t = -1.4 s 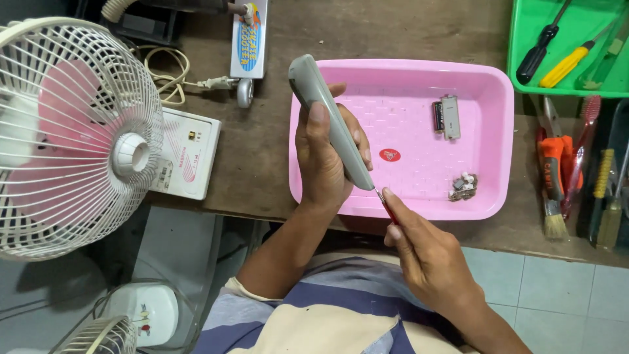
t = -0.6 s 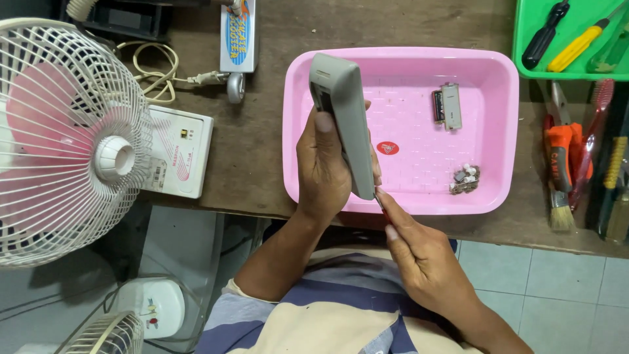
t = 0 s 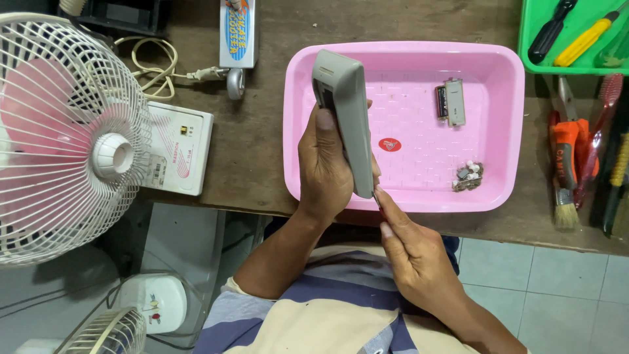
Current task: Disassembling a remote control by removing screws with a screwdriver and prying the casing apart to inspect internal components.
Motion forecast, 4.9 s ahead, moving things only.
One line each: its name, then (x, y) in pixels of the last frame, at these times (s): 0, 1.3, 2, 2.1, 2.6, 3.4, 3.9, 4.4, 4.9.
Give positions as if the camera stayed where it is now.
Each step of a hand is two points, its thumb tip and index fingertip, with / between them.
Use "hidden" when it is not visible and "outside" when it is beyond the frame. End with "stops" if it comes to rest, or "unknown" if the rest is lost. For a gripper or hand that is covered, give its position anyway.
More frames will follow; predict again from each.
gray remote control: (348, 121) (352, 117) (350, 114) (351, 114) (362, 124) (369, 122) (364, 126) (365, 128) (354, 132)
red and clear tester screwdriver: (382, 208) (381, 203) (380, 197) (383, 199) (395, 193) (397, 190) (394, 191) (391, 191) (389, 196)
left hand: (320, 114)/(367, 105) (324, 111)/(356, 118) (323, 108)/(351, 119) (325, 107)/(353, 120) (334, 115)/(370, 117) (337, 120)/(374, 125) (342, 122)/(362, 126) (345, 129)/(364, 126) (321, 137)/(364, 133)
right hand: (385, 232)/(378, 191) (383, 225)/(380, 183) (383, 219)/(377, 177) (389, 217)/(373, 177) (396, 207)/(380, 179) (404, 205)/(372, 194) (397, 201)/(374, 198) (397, 206)/(380, 196) (402, 198)/(373, 221)

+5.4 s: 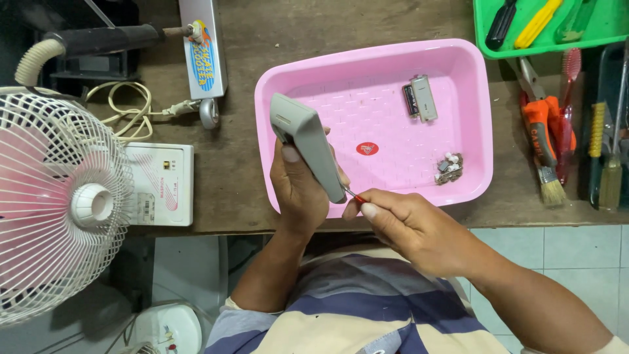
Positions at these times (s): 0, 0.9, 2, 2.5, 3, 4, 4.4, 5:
gray remote control: (312, 147) (291, 142) (303, 140) stops
red and clear tester screwdriver: (360, 200) (346, 195) (347, 181) (348, 177) (347, 176) (345, 170) stops
left hand: (277, 155)/(326, 135) (250, 154)/(310, 123) (275, 145)/(319, 124) (279, 144)/(312, 123) (276, 145)/(313, 121) (285, 152)/(313, 130) stops
right hand: (369, 208)/(346, 224) (358, 203)/(351, 210) (348, 192)/(354, 201) (352, 187)/(356, 198) (350, 187)/(359, 192) (348, 182)/(356, 191) stops

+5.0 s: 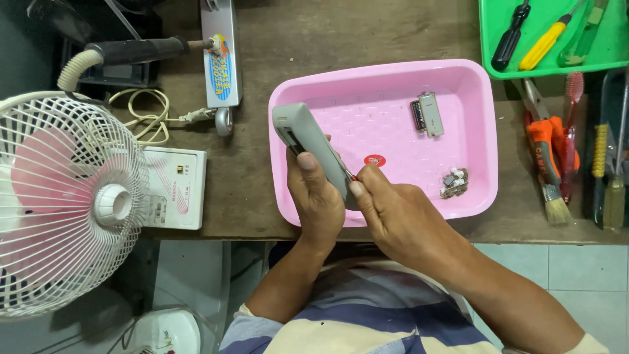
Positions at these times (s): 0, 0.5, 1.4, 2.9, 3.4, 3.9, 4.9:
gray remote control: (316, 152) (319, 154) (317, 150) (319, 150) (320, 147) (325, 142) (324, 154)
left hand: (298, 157)/(324, 142) (292, 148)/(328, 138) (292, 144)/(330, 135) (302, 148)/(325, 140) (306, 145)/(325, 141) (310, 142)/(328, 141) (329, 157)/(333, 138)
right hand: (356, 190)/(363, 198) (358, 188)/(361, 199) (362, 203)/(349, 160) (355, 190)/(339, 145) (359, 190)/(341, 142) (358, 182)/(343, 136) (378, 189)/(346, 158)

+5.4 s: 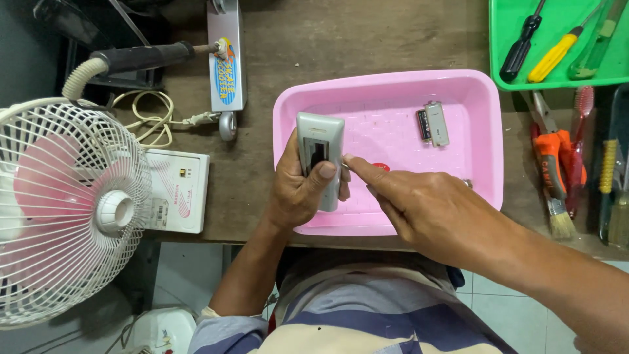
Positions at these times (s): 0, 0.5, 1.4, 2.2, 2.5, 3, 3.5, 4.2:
gray remote control: (322, 159) (322, 160) (326, 161) (338, 114) (335, 88) (322, 89) (321, 82) (335, 81)
red and clear tester screwdriver: hidden hidden hidden hidden (427, 43) (472, 57) (490, 90) (421, 129)
left hand: (332, 165)/(330, 140) (328, 167)/(333, 144) (329, 166)/(337, 147) (328, 74)/(367, 87) (334, 41)/(345, 60) (312, 48)/(340, 62) (309, 44)/(327, 58) (313, 50)/(318, 38)
right hand: (380, 197)/(347, 160) (387, 199)/(344, 163) (388, 200)/(348, 162) (407, 303)/(371, 250) (424, 72)/(428, 15) (493, 49)/(480, 21) (466, 68)/(485, 54) (388, 132)/(385, 96)

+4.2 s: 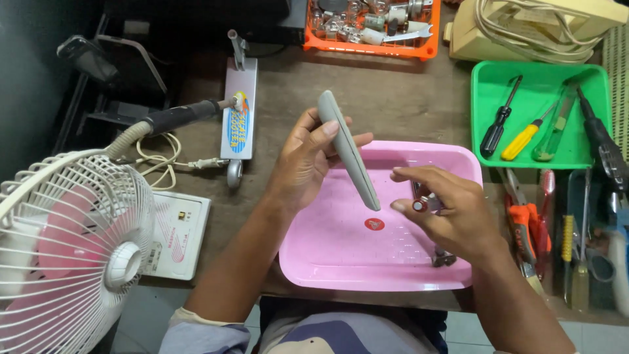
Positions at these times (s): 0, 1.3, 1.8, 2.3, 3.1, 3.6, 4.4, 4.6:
gray remote control: (349, 150) (397, 198) (397, 207) (400, 207) (376, 202) stops
red and clear tester screwdriver: (425, 202) (474, 167) (463, 167) (464, 166) (526, 151) (517, 169) (460, 218) (458, 216)
left hand: (334, 124)/(336, 112) (350, 145)/(341, 148) (359, 161)/(361, 159) (371, 178)/(380, 132) (391, 200)/(379, 144) (394, 195)/(389, 142) (397, 197)/(388, 153) (397, 198)/(390, 153)
right hand: (394, 200)/(394, 169) (444, 192)/(445, 141) (441, 193)/(436, 145) (438, 190)/(437, 145) (504, 132)/(474, 132) (483, 150)/(480, 148) (418, 190)/(424, 186) (418, 189)/(424, 184)

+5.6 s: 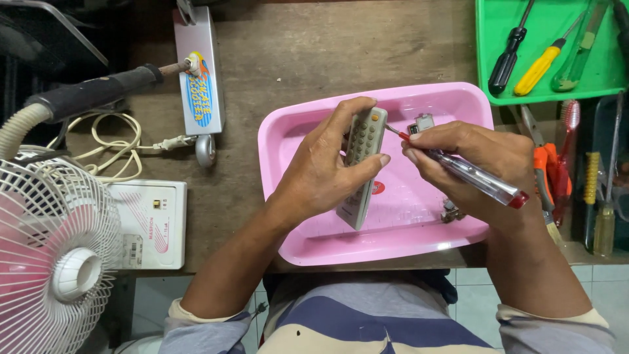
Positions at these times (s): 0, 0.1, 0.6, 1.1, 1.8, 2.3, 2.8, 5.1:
gray remote control: (362, 167) (362, 168) (360, 165) (362, 166) (364, 153) (369, 151) (368, 156) (369, 165)
red and clear tester screwdriver: (460, 167) (465, 164) (463, 152) (469, 145) (474, 179) (476, 202) (472, 198) (304, 302)
left hand: (386, 159)/(377, 110) (386, 159)/(376, 108) (381, 156)/(373, 109) (383, 156)/(375, 110) (383, 161)/(356, 92) (389, 167)/(376, 113) (388, 168)/(373, 114) (383, 177)/(377, 111)
right hand: (404, 150)/(414, 142) (406, 150)/(416, 141) (409, 146)/(416, 133) (416, 141)/(423, 131) (426, 154)/(440, 144) (424, 176)/(438, 162) (421, 171)/(436, 160) (357, 317)/(355, 293)

